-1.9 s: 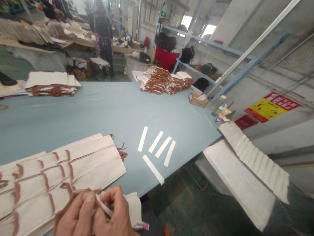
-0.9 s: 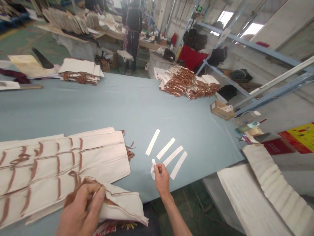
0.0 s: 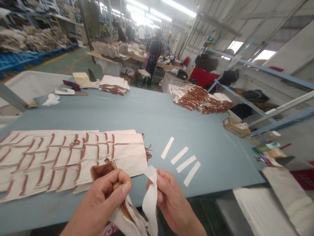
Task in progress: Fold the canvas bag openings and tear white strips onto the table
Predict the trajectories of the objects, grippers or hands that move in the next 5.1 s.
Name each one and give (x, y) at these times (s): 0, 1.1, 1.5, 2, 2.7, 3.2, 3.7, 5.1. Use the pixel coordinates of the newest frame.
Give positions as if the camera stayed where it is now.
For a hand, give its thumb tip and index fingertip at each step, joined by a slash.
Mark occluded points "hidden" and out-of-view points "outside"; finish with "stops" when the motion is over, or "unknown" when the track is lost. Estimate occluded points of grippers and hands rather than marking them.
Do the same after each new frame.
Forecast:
cream canvas bag with brown lining: (125, 211) (119, 221) (116, 217) (125, 206) (129, 219) (130, 209) (119, 205) outside
white strip: (150, 200) (135, 200) (131, 193) (133, 210) (147, 213) (152, 215) (150, 216) outside
left hand: (134, 179)/(127, 195) (109, 187)/(113, 216) (112, 202)/(101, 223) (127, 187)/(119, 208) (134, 194)/(119, 221) (136, 199)/(134, 204) (130, 204)/(129, 210) (109, 226)/(103, 233)
right hand: (156, 171)/(155, 190) (132, 199)/(130, 209) (132, 191)/(130, 204) (138, 202)/(135, 213) (142, 197)/(143, 212) (144, 194)/(141, 206) (137, 204)/(138, 209) (123, 225)/(117, 228)

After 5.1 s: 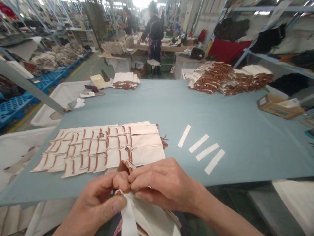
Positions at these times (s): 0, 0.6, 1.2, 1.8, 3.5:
cream canvas bag with brown lining: (147, 211) (147, 218) (154, 221) (158, 221) (149, 209)
white strip: (129, 216) (131, 216) (139, 219) (144, 220) (155, 224)
left hand: (124, 196)/(122, 202) (127, 194)/(121, 202) (134, 194)/(130, 204) (141, 183)/(135, 195) (133, 191)/(146, 188)
right hand: (133, 195)/(130, 198) (131, 188)/(128, 193) (146, 187)/(142, 191) (149, 181)/(149, 184) (144, 199)/(147, 195)

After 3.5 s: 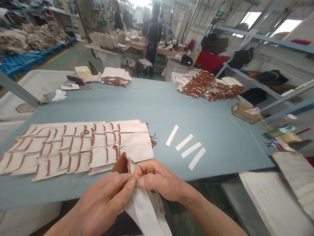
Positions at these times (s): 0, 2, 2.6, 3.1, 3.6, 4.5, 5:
cream canvas bag with brown lining: (140, 200) (129, 181) (144, 186) (149, 184) (142, 185) (132, 187) (127, 188)
left hand: (123, 186)/(137, 181) (104, 164)/(85, 177) (138, 162)/(145, 169) (142, 164)/(140, 181) (140, 165)/(132, 181) (133, 162)/(128, 179) (129, 160)/(123, 172)
right hand: (136, 190)/(138, 187) (150, 173)/(154, 177) (153, 171)/(163, 172) (150, 171)/(155, 166) (142, 181)/(152, 166) (146, 166)/(146, 171) (141, 164)/(143, 168)

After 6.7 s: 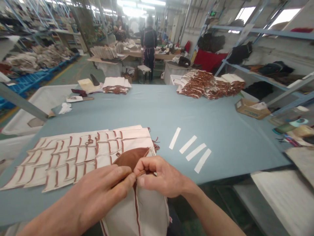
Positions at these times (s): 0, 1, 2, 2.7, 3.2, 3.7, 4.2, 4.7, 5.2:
cream canvas bag with brown lining: (137, 203) (112, 206) (128, 167) (128, 175) (119, 181) (115, 181) (115, 183) (114, 189) (118, 191)
left hand: (118, 181)/(136, 180) (121, 172)/(106, 185) (103, 150)/(95, 163) (121, 160)/(126, 165) (123, 158)/(116, 167) (115, 158)/(112, 166) (120, 159)/(111, 171) (111, 162)/(111, 176) (106, 172)/(115, 180)
right hand: (136, 183)/(139, 181) (141, 171)/(143, 182) (139, 169)/(153, 157) (135, 165)/(139, 164) (128, 163)/(132, 164) (126, 162)/(126, 164) (127, 166)/(130, 165) (126, 169)/(126, 171) (120, 172)/(126, 171)

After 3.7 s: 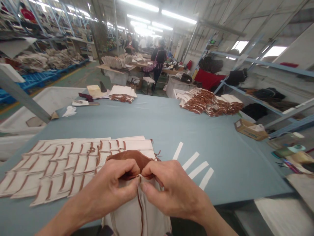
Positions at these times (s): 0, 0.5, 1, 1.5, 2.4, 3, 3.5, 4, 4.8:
cream canvas bag with brown lining: (135, 206) (136, 210) (136, 217) (138, 220) (141, 220) (152, 225) (171, 213) (170, 202) (166, 215)
left hand: (132, 178)/(129, 188) (141, 181)/(130, 194) (132, 184)/(131, 200) (124, 194)/(131, 204) (138, 191)/(140, 199) (140, 197)/(132, 215) unknown
right hand: (145, 184)/(146, 187) (147, 189)/(150, 189) (146, 192)/(147, 196) (141, 197)/(145, 195) (153, 197)/(153, 199) (160, 204)/(159, 206) (180, 221)/(181, 215) (185, 200)/(194, 195) (169, 210)/(175, 192)

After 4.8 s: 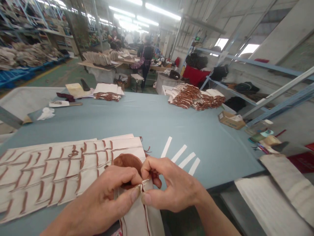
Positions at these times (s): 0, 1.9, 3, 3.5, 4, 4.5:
cream canvas bag with brown lining: (138, 206) (127, 226) (140, 199) (134, 198) (134, 197) (133, 202)
left hand: (136, 186)/(133, 201) (109, 194)/(110, 207) (133, 175)/(134, 180) (120, 176)/(125, 187) (122, 178)/(131, 189) (123, 182)/(116, 194)
right hand: (142, 202)/(148, 184) (130, 196)/(136, 197) (145, 178)/(152, 181) (138, 178)/(139, 183) (139, 183)/(140, 183) (138, 185)/(136, 190)

